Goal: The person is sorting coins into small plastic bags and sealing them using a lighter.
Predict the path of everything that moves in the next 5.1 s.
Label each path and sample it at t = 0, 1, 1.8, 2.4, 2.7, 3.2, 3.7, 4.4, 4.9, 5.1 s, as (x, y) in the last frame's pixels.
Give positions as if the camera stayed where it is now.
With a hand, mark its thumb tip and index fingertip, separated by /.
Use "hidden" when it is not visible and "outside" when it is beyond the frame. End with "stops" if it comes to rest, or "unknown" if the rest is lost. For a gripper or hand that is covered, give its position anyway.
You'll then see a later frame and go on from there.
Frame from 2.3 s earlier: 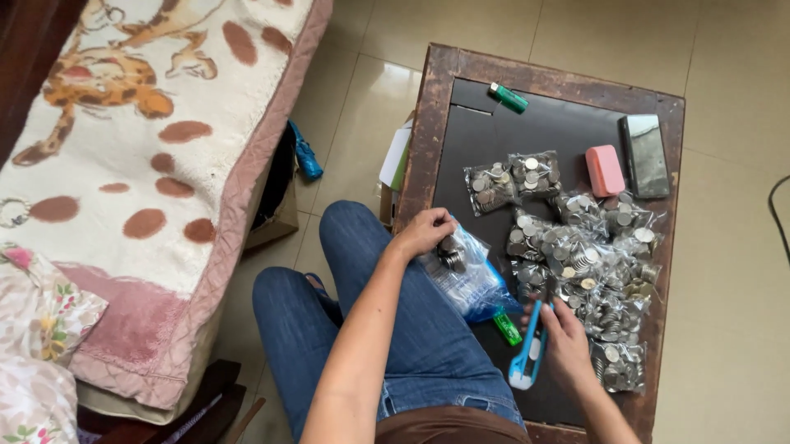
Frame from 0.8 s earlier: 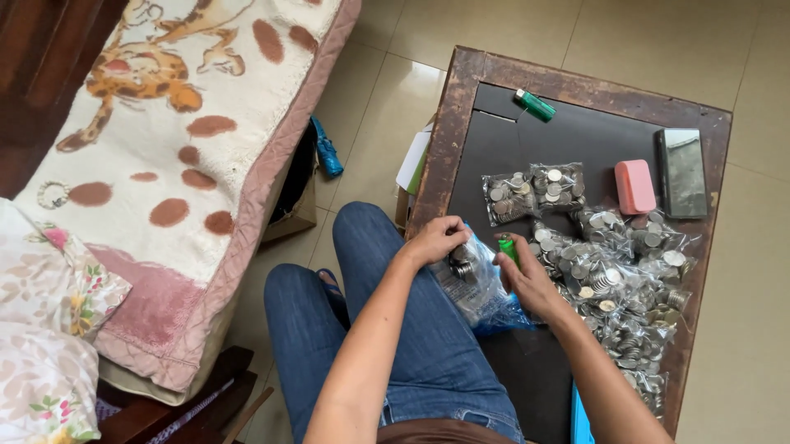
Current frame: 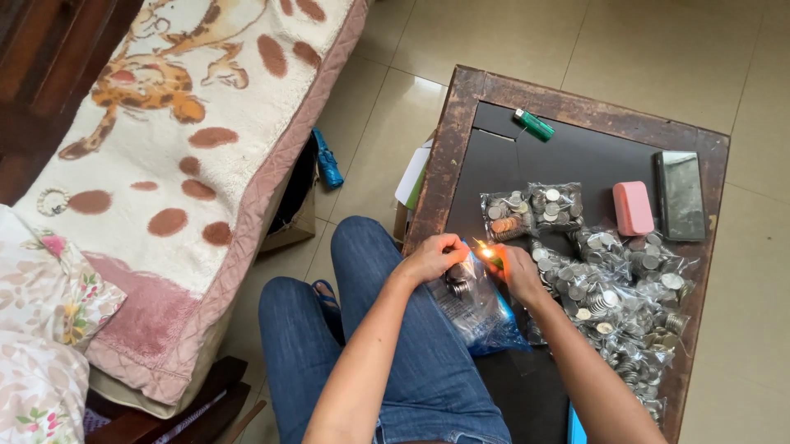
bright green lighter: (492, 260) (487, 259) (486, 272) (487, 278) (488, 280) (496, 269) (498, 276) (500, 292) (509, 283) (509, 279)
right hand: (491, 247)/(485, 265) (482, 253)/(476, 256) (484, 264)/(478, 267) (486, 274)/(480, 275) (486, 277)/(481, 278) (478, 268)/(479, 267) (463, 285)/(477, 278) (479, 292)/(479, 294) (503, 281)/(496, 281) (498, 286)/(493, 282)

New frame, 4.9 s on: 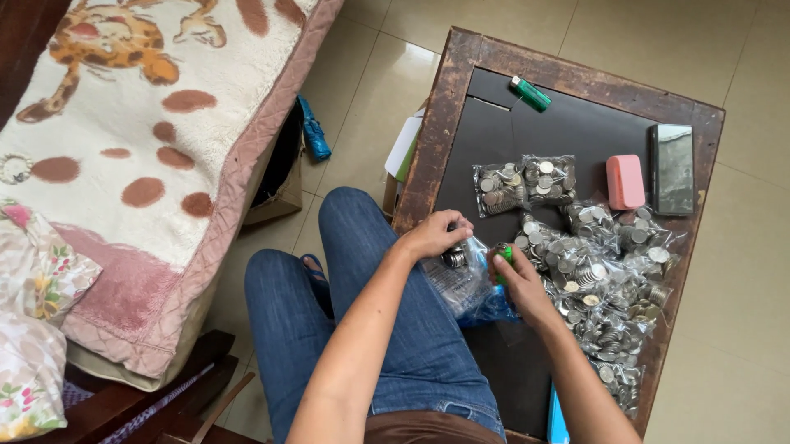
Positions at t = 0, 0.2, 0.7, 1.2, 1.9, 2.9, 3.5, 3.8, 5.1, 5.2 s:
bright green lighter: (502, 258) (503, 254) (497, 257) (488, 253) (489, 261) (494, 274) (500, 275) (500, 274) (488, 357) (491, 357)
right hand: (496, 256)/(489, 256) (491, 261)/(486, 256) (497, 240)/(489, 259) (488, 243)/(482, 248) (488, 252)/(487, 256) (490, 268)/(489, 271) (484, 279)/(489, 264) (476, 277)/(484, 263) (491, 367)/(488, 349) (491, 362)/(489, 346)

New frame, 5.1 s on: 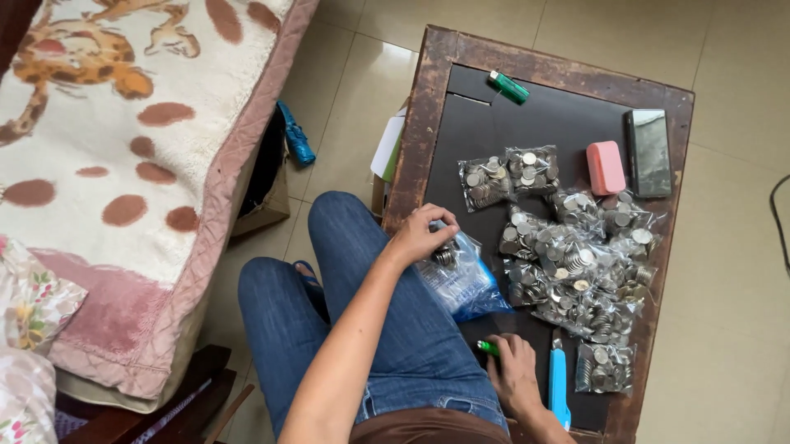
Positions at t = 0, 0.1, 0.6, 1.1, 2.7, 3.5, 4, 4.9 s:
blue utility knife: (558, 380) (558, 380) (558, 380) (558, 380) (568, 348) (468, 166) (459, 165) (470, 206)
small clear bag of coins: (444, 253) (446, 252) (445, 247) (445, 246) (429, 203) stops
left hand: (456, 227)/(457, 229) (456, 226)/(454, 227) (450, 251)/(461, 213) (446, 270)/(443, 241) (433, 173)/(443, 172) (439, 181)/(455, 168) (436, 175)/(457, 163) (433, 168)/(459, 160)
right hand: (491, 357)/(487, 340) (490, 352)/(487, 337) (474, 229)/(471, 227) (465, 232)/(469, 237) (553, 360)/(564, 345) (461, 216)/(461, 186) (458, 215)/(456, 185) (474, 255)/(470, 215)

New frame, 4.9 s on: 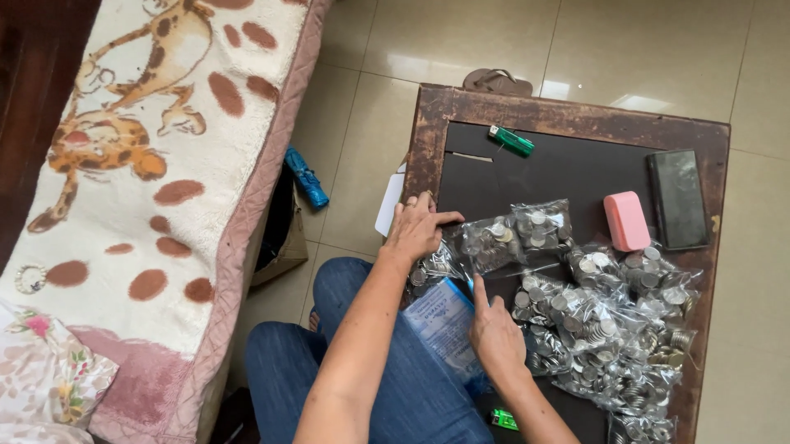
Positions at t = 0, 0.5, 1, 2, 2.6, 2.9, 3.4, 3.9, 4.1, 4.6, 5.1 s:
blue utility knife: (472, 284) (490, 301) (476, 294) (467, 281) (476, 300) (491, 322) (464, 305) (499, 361) stops
small clear bag of coins: (433, 265) (441, 263) (440, 265) (434, 273) (434, 276) (437, 271) (428, 273) (424, 281) (420, 285) (415, 293) (536, 273)
left hand: (438, 227)/(464, 217) (442, 245)/(454, 233) (447, 264)/(451, 250) (448, 251)/(465, 249) (448, 251)/(463, 247) (453, 247)/(459, 226) (436, 273)/(429, 260) (437, 285)/(432, 272) (435, 280)/(432, 271) (420, 252)/(423, 233) (452, 227)/(454, 219)
right hand: (485, 317)/(480, 274) (491, 316)/(493, 286) (479, 309)/(482, 278) (471, 298)/(475, 268) (485, 330)/(483, 289) (496, 342)/(499, 309) (460, 308)/(473, 276) (463, 251)/(456, 241) (437, 279)/(448, 245) (427, 276)/(423, 280) (560, 260)/(549, 267)

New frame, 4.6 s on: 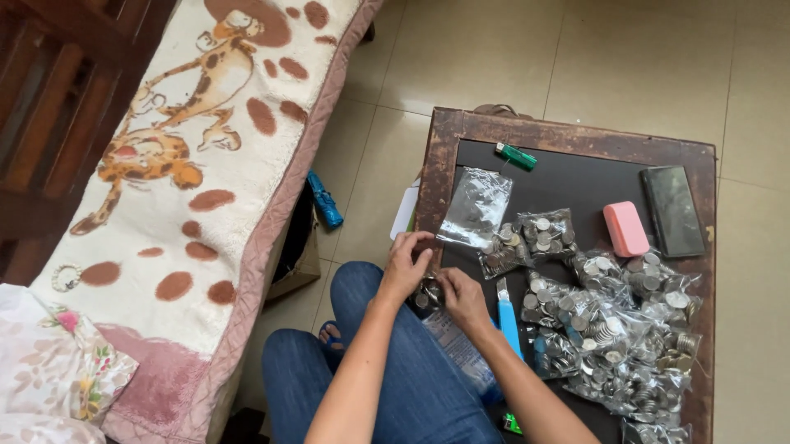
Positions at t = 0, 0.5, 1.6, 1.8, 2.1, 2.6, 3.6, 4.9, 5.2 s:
small clear bag of coins: (427, 294) (542, 272) hidden hidden hidden hidden hidden hidden hidden
blue pack of plastic bags: (463, 352) (463, 352) (463, 352) (463, 352) (463, 352) (469, 336) (503, 312) (455, 207) (471, 164)
empty clear plastic piece: (475, 208) (482, 211) (470, 258) (465, 256) (465, 270) (354, 328) (387, 334) (456, 218) (479, 179)
left hand: (432, 254)/(436, 237) (462, 235)/(464, 228) (443, 279)/(461, 271) (443, 279)/(447, 272) (428, 260)/(425, 263) (348, 267)/(346, 279) (373, 264)/(367, 274) (449, 209)/(427, 192) (465, 178)/(443, 162)
right hand: (438, 278)/(435, 281) (564, 259)/(554, 266) (513, 235)/(511, 229) (519, 225)/(519, 218) (534, 244)/(530, 238) (472, 329)/(488, 305) (513, 272)/(518, 266) (455, 185)/(464, 172) (509, 150)/(514, 136)

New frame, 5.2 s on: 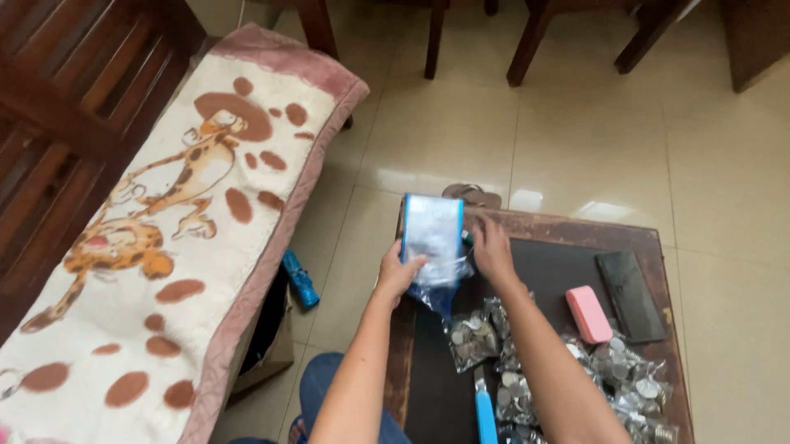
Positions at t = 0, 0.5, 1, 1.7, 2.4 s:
blue utility knife: (485, 411) (485, 411) (472, 403) (502, 370) (470, 432)
dark green lighter: (468, 237) (541, 260) (545, 267) stops
left hand: (431, 259)/(410, 242) (421, 256)/(396, 244) (380, 387)/(382, 369) (397, 411)/(399, 403) (393, 411)/(395, 406)
right hand: (470, 233)/(474, 220) (533, 273)/(554, 257) (467, 438)/(467, 391) (512, 358)/(491, 347) (469, 443)/(455, 399)

